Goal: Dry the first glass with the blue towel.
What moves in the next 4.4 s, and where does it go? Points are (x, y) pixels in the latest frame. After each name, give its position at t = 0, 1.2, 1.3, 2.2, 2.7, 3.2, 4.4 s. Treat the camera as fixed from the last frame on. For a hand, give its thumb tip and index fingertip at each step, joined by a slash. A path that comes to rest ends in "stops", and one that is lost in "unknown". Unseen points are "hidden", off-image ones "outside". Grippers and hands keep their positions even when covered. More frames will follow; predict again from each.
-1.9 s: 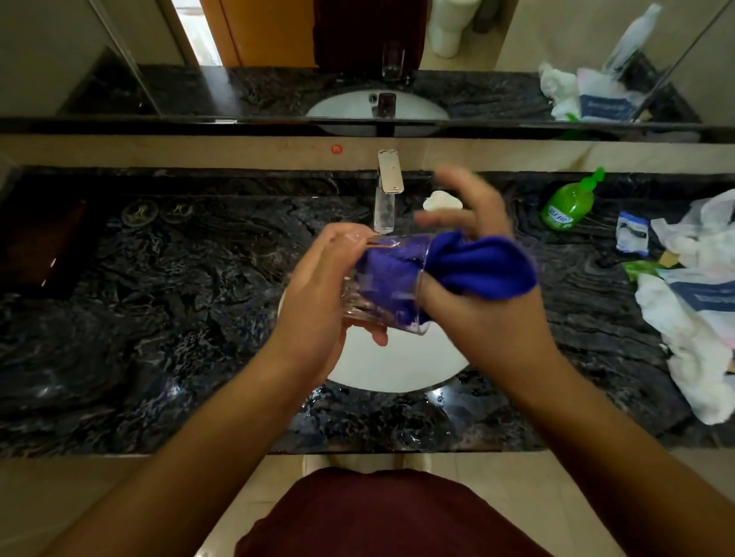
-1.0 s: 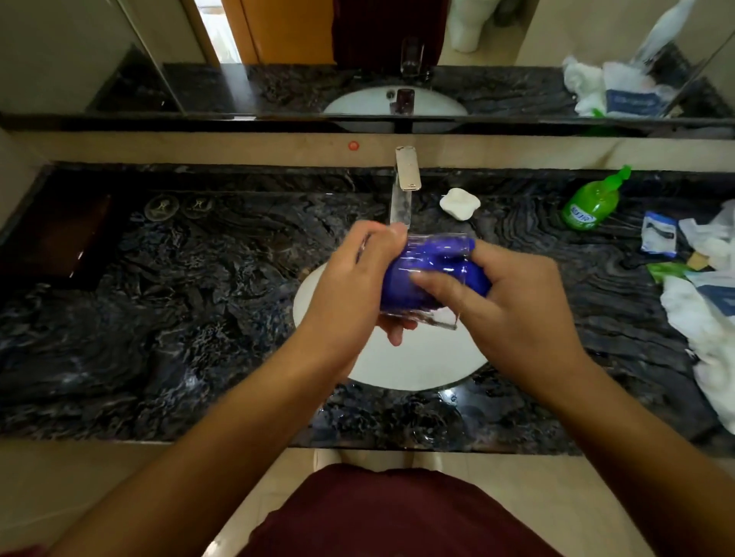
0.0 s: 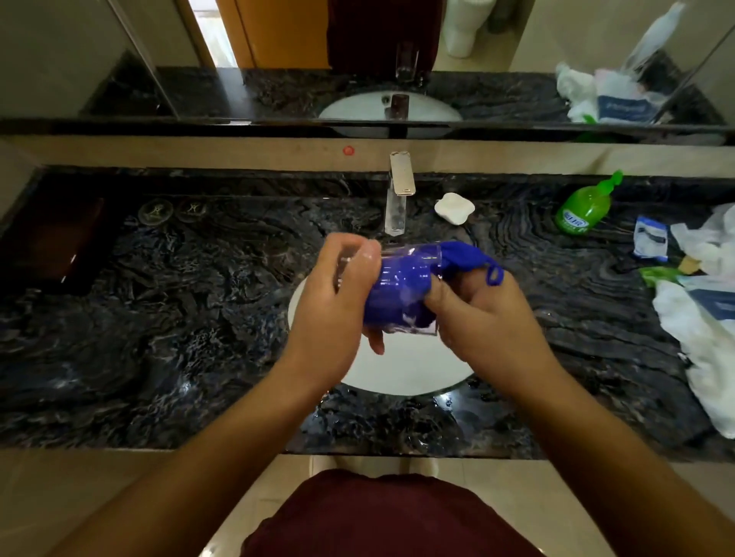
faceted clear glass tumbler: (393, 287) (363, 241) (363, 229) (393, 270) (380, 254) (390, 269) (362, 239)
blue towel: (423, 279) (470, 274) (468, 269) (431, 280) (500, 228) (446, 246) (402, 308)
left hand: (373, 248)/(382, 257) (340, 188)/(363, 211) (333, 179)/(365, 203) (377, 221)/(389, 229) (340, 207)/(397, 235) (358, 229)/(416, 246) (331, 185)/(376, 214)
right hand: (415, 271)/(404, 283) (469, 300)/(473, 285) (477, 287)/(480, 270) (423, 278)/(439, 306) (530, 204)/(471, 192) (453, 231)/(445, 254) (398, 284)/(394, 271)

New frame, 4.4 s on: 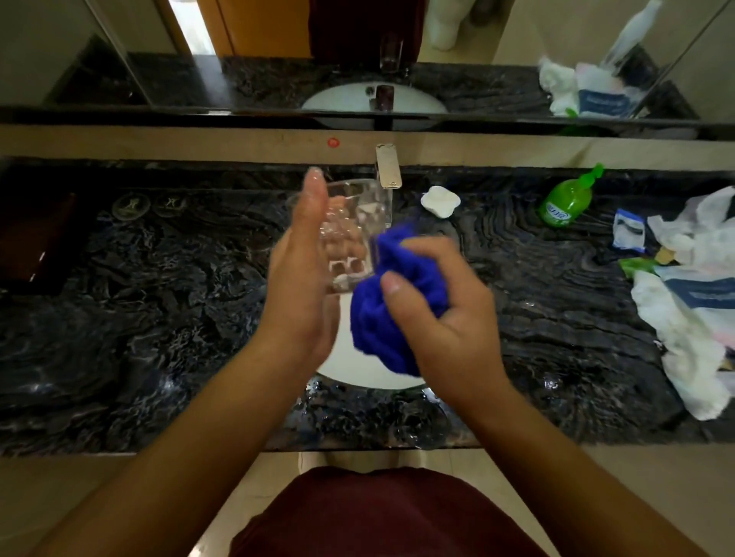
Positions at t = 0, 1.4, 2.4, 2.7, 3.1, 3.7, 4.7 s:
faceted clear glass tumbler: (350, 233) (361, 313) (359, 282) (358, 345) (344, 365) (355, 362) (349, 357)
blue towel: (393, 303) (388, 299) (402, 308) (374, 336) (354, 343) (360, 346) (352, 309)
left hand: (317, 177)/(364, 207) (395, 361)/(368, 254) (402, 347)/(381, 250) (380, 361)/(404, 299) (350, 358)/(414, 338) (388, 371)/(409, 318) (375, 335)/(387, 304)
right hand: (388, 279)/(384, 266) (391, 312)/(385, 286) (398, 279)/(392, 299) (383, 350)/(333, 284) (383, 346)/(332, 288) (341, 360)/(329, 311) (349, 283)/(364, 261)

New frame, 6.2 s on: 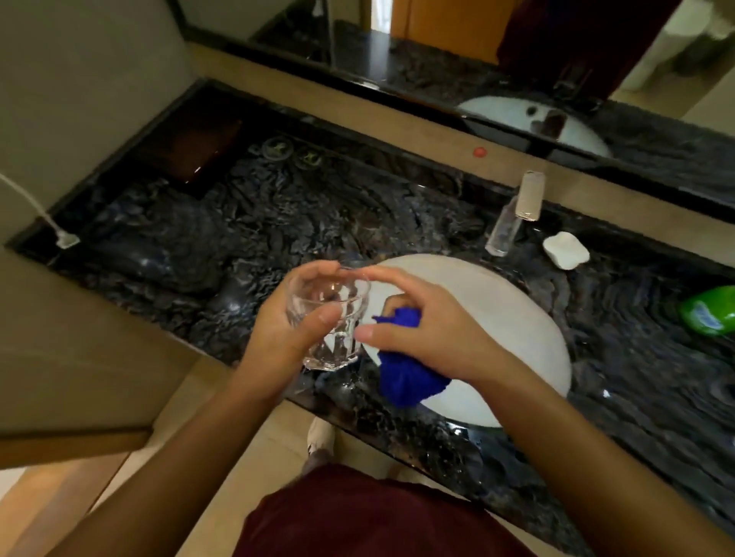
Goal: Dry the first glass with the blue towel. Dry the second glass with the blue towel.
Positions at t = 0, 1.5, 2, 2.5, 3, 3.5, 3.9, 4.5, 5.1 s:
faceted clear glass tumbler: (330, 320) (215, 302) stops
smooth clear glass tumbler: (443, 457) (443, 457) (443, 457) (443, 457) (443, 457) (443, 457) (443, 457) (533, 420) (506, 342)
blue towel: (405, 363) (369, 339) (381, 351) (424, 357) (533, 392) (581, 433) (608, 437) (657, 413) (514, 316)
left hand: (347, 303)/(335, 272) (230, 321)/(205, 289) (232, 323)/(204, 293) (410, 393)/(419, 352) (536, 385)/(519, 386) (544, 423)/(538, 385) (468, 519)/(468, 427) (582, 425)/(552, 371) (483, 255)/(532, 287)
right hand: (357, 332)/(355, 277) (353, 302)/(363, 306) (370, 312)/(379, 317) (443, 289)/(441, 302) (588, 378)/(574, 352) (596, 434)/(612, 402) (613, 436)/(626, 413) (655, 430)/(665, 389) (506, 332)/(531, 282)

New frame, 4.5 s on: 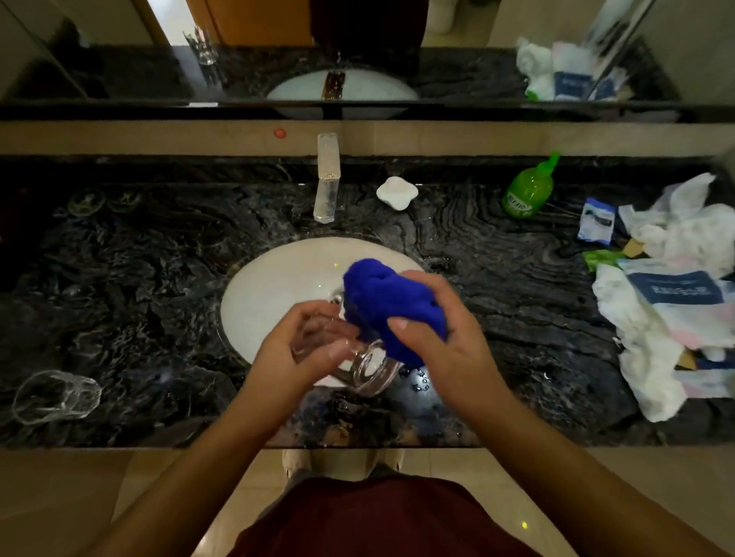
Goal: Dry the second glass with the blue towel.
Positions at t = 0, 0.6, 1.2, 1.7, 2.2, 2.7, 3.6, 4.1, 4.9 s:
smooth clear glass tumbler: (350, 358) (308, 303) (269, 253) (282, 242) (307, 275) (332, 268) (277, 256) (284, 203) (314, 262)
blue towel: (389, 308) (210, 284) (266, 260) (295, 223) (320, 277) (335, 218) (273, 226) (303, 232) (316, 233)
left hand: (350, 346)/(339, 310) (188, 238)/(268, 247) (216, 194)/(273, 217) (230, 185)/(266, 196) (292, 230)/(298, 249) (296, 221)/(313, 243) (222, 191)/(297, 219) (225, 186)/(262, 191) (264, 168)/(281, 211)
right hand: (391, 323)/(390, 286) (207, 302)/(213, 247) (266, 276)/(266, 234) (289, 212)/(299, 199) (324, 239)/(304, 252) (347, 212)/(327, 220) (262, 220)/(264, 207) (313, 213)/(302, 196) (318, 213)/(293, 217)

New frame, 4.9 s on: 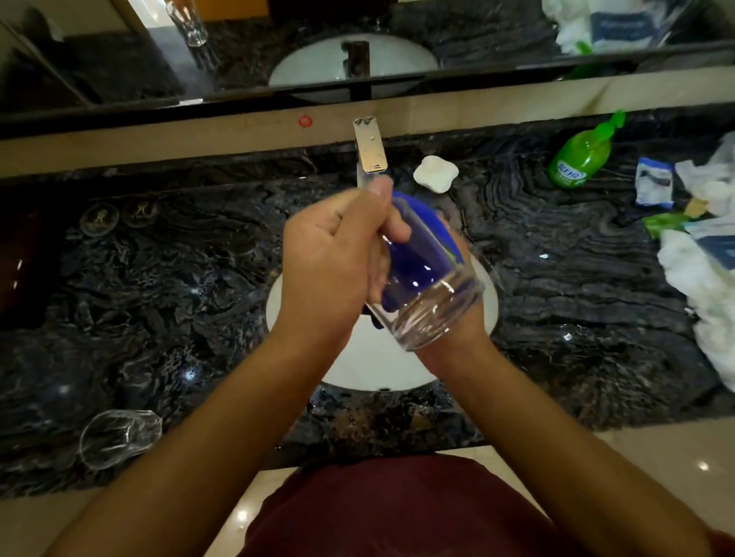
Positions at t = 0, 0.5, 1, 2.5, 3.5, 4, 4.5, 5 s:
smooth clear glass tumbler: (418, 284) (396, 301) (392, 271) (357, 261) (372, 232) (358, 265) (333, 259) (367, 262)
blue towel: (416, 250) (424, 253) (437, 214) (374, 271) (390, 246) (362, 269) (345, 250) (376, 266)
left hand: (368, 185)/(400, 238) (354, 233)/(372, 249) (364, 247)/(411, 255) (290, 193)/(327, 198) (333, 222)/(343, 178) (333, 200)/(359, 225) (327, 219)/(369, 267) (331, 203)/(349, 232)
right hand: (414, 226)/(389, 234) (419, 231)/(415, 219) (409, 196)/(441, 174) (373, 274)/(341, 240) (405, 242)/(394, 230) (385, 290)/(351, 246) (400, 253)/(358, 272) (395, 247)/(362, 253)

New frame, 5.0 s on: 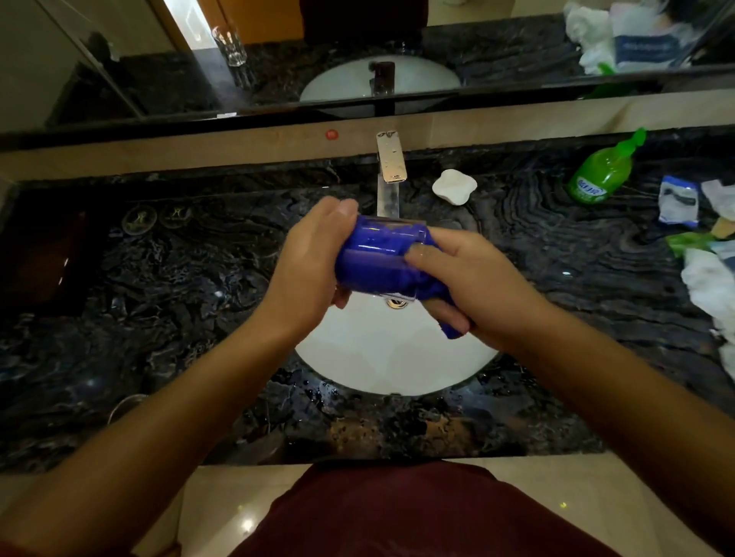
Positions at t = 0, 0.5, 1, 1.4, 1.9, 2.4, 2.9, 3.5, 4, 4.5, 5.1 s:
smooth clear glass tumbler: (381, 258) (386, 267) (376, 237) (390, 255) (395, 281) (411, 270) (418, 282) (419, 298) (428, 282) (416, 212) (397, 267)
blue towel: (389, 262) (397, 273) (454, 251) (451, 242) (468, 262) (464, 268) (470, 263) (410, 247) (429, 226) (384, 248) (440, 298)
left hand: (350, 203)/(366, 231) (358, 214)/(377, 232) (347, 222)/(387, 241) (372, 237)/(419, 270) (382, 202)/(421, 246) (395, 230)/(409, 210) (426, 225)/(404, 272) (370, 209)/(416, 234) (390, 202)/(404, 228) (346, 221)/(396, 225) (339, 191)/(367, 255)
right hand: (408, 246)/(377, 249) (411, 291)/(386, 255) (462, 259)/(446, 219) (408, 295)/(436, 214) (409, 324)/(442, 207) (434, 278)/(419, 247) (442, 243)/(428, 266) (394, 248)/(391, 239) (414, 205)/(396, 202) (395, 245)/(398, 199) (420, 252)/(417, 263)

